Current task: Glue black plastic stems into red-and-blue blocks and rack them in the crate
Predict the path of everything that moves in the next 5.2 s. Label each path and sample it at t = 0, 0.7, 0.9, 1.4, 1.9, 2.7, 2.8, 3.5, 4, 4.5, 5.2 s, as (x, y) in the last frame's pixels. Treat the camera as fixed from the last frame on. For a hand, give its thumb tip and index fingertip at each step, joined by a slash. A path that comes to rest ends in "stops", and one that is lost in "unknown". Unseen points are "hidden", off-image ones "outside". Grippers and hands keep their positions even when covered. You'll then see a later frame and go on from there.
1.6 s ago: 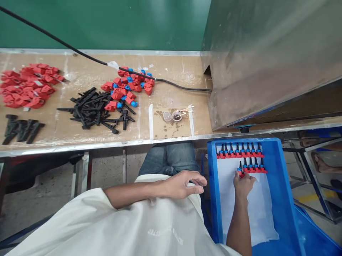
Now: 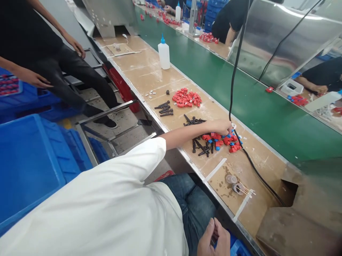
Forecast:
black plastic stem: hidden hidden hidden (210, 164) (218, 189) (219, 186) (217, 183) (219, 181) (222, 183) (224, 192) (229, 198)
cotton swab: hidden hidden hidden hidden hidden (246, 195) (244, 193) (243, 191) (247, 194) (251, 195) (250, 203)
left hand: (225, 133)/(228, 136) (200, 134)/(203, 133) (201, 133)/(203, 132) (214, 155)/(216, 158) (223, 184)/(223, 188) (223, 182)/(221, 183) (223, 180)/(221, 182) (224, 175)/(224, 182) (225, 180)/(228, 184) (230, 187)/(230, 192) (236, 195)/(236, 199)
right hand: (212, 222)/(213, 221) (204, 202)/(204, 202) (204, 203)/(204, 203) (205, 200)/(206, 196) (223, 204)/(217, 204) (246, 197)/(244, 194) (245, 197)/(243, 194) (242, 192)/(242, 191) (249, 196)/(249, 197) (254, 193)/(254, 203) (254, 202)/(255, 209)

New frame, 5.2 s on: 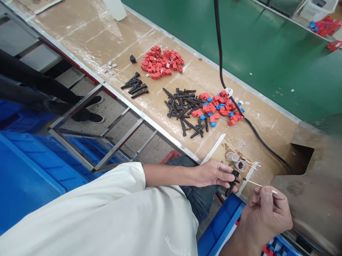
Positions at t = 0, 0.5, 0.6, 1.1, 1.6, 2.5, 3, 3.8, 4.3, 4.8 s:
black plastic stem: (232, 183) (231, 183) (231, 183) (226, 189) (220, 195) (216, 194) (214, 196) (214, 204) (212, 196) (209, 195)
cotton swab: (258, 185) (252, 182) (251, 182) (240, 191) (237, 204) (234, 203) (223, 200) (227, 205) (226, 201) (224, 198)
left hand: (240, 180)/(241, 181) (239, 180)/(240, 181) (238, 179)/(238, 180) (236, 191)/(232, 188) (225, 196)/(224, 192) (224, 194)/(221, 191) (221, 199)/(220, 192) (222, 206)/(220, 203) (218, 195)/(222, 196) (214, 197)/(220, 197)
right hand: (263, 185)/(264, 191) (257, 181)/(258, 186) (257, 183)/(258, 187) (240, 196)/(242, 193) (238, 210)/(234, 206) (235, 206)/(234, 205) (223, 203)/(222, 203) (227, 209)/(226, 208) (224, 202)/(225, 206) (224, 198)/(227, 201)

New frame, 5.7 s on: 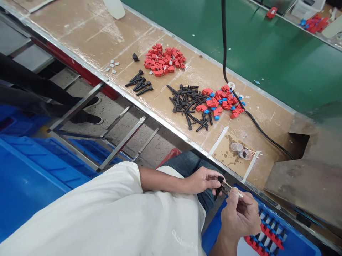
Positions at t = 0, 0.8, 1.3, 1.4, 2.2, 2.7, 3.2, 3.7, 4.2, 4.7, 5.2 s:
black plastic stem: (219, 186) (235, 179) (236, 160) (236, 162) (232, 170) (225, 171) (221, 168) (207, 145) (205, 144) (208, 144) (204, 142)
red-and-blue block: hidden hidden hidden hidden hidden (237, 112) (237, 112) (237, 112) (239, 109) (256, 137) (232, 148)
cotton swab: (232, 188) (280, 192) (282, 179) (279, 177) (250, 173) (271, 165) (253, 153) (247, 155) stops
left hand: (225, 185)/(225, 186) (239, 173)/(239, 177) (239, 155)/(241, 158) (240, 157)/(242, 159) (240, 167)/(242, 169) (230, 167)/(232, 170) (226, 165)/(228, 167) (209, 141)/(212, 142) (208, 141)/(211, 141) (209, 140)/(216, 141) (205, 139)/(209, 138)
right hand: (230, 189)/(235, 193) (280, 194)/(274, 199) (281, 183)/(277, 186) (276, 180)/(275, 183) (246, 176)/(248, 176) (270, 168)/(270, 168) (256, 158)/(260, 153) (242, 119)/(238, 116) (236, 113)/(239, 110) (271, 141)/(258, 135) (242, 147)/(237, 143)

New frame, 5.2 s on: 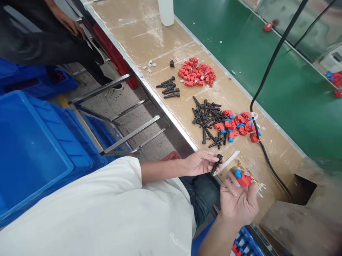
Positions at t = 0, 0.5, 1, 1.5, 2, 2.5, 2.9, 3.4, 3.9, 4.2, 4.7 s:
black plastic stem: (216, 164) (211, 163) (212, 169) (213, 172) (213, 174) (215, 175) (217, 180) (219, 187) (218, 186) (216, 187) (217, 184)
red-and-blue block: (243, 178) (232, 181) (238, 196) (240, 202) (247, 205) (246, 203) (231, 195) (226, 196) (226, 195) (229, 195) (231, 198)
left hand: (219, 162)/(222, 161) (214, 161)/(217, 160) (216, 167)/(219, 168) (218, 171)/(219, 171) (217, 173)/(220, 172) (220, 174)/(221, 173) (224, 179)/(224, 178) (227, 188)/(223, 186) (227, 187)/(220, 183) (226, 187)/(222, 185) (223, 181)/(221, 180)
right hand: (254, 182)/(248, 176) (231, 182)/(233, 174) (244, 196)/(235, 182) (244, 198)/(238, 184) (245, 218)/(250, 205) (256, 210)/(242, 194) (237, 197)/(233, 189) (232, 199)/(230, 189) (232, 199)/(229, 188) (229, 201)/(238, 193) (233, 204)/(234, 193)

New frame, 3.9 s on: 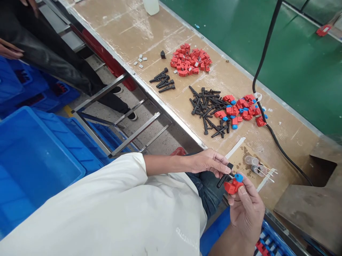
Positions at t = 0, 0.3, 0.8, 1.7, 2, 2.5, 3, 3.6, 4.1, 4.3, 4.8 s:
black plastic stem: (225, 175) (223, 176) (224, 173) (220, 178) (220, 182) (219, 180) (219, 178) (221, 183) (237, 198) (238, 207) (232, 227)
red-and-blue block: (234, 183) (237, 183) (240, 186) (232, 185) (231, 184) (228, 183) (224, 180) (219, 189) (233, 202) (233, 213) (228, 233)
left hand: (233, 175)/(226, 172) (233, 174)/(229, 173) (230, 169)/(227, 168) (228, 177)/(220, 177) (230, 183)/(219, 179) (228, 189)/(219, 179) (228, 187)/(217, 179) (220, 183)/(217, 186) (226, 200)/(225, 189) (232, 209)/(229, 199) (220, 224)/(230, 224)
right hand: (241, 187)/(237, 176) (238, 189)/(247, 180) (242, 192)/(242, 181) (234, 187)/(229, 179) (231, 187)/(226, 181) (227, 188)/(230, 178) (222, 183)/(225, 175) (217, 195)/(223, 183) (230, 204)/(240, 196) (231, 216)/(239, 216) (225, 236)/(233, 232)

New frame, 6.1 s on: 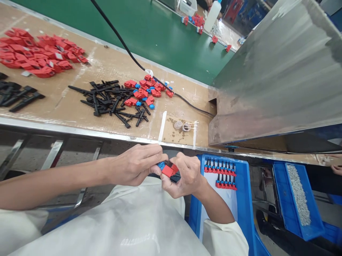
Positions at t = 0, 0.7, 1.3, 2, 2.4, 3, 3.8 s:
black plastic stem: (169, 164) (169, 167) (186, 157) (200, 147) (219, 184) (214, 176) hidden
red-and-blue block: (168, 169) (168, 172) (186, 162) (202, 157) (217, 192) (213, 182) hidden
left hand: (159, 168)/(166, 164) (162, 172)/(169, 163) (169, 162)/(173, 136) (170, 144)/(174, 136) (166, 140)/(170, 137) (169, 142)/(171, 139) (159, 136)/(163, 133)
right hand: (164, 174)/(169, 169) (169, 173)/(171, 170) (181, 166)/(182, 155) (204, 155)/(195, 156) (215, 188)/(214, 192) (214, 182)/(217, 182) (197, 159)/(202, 156)

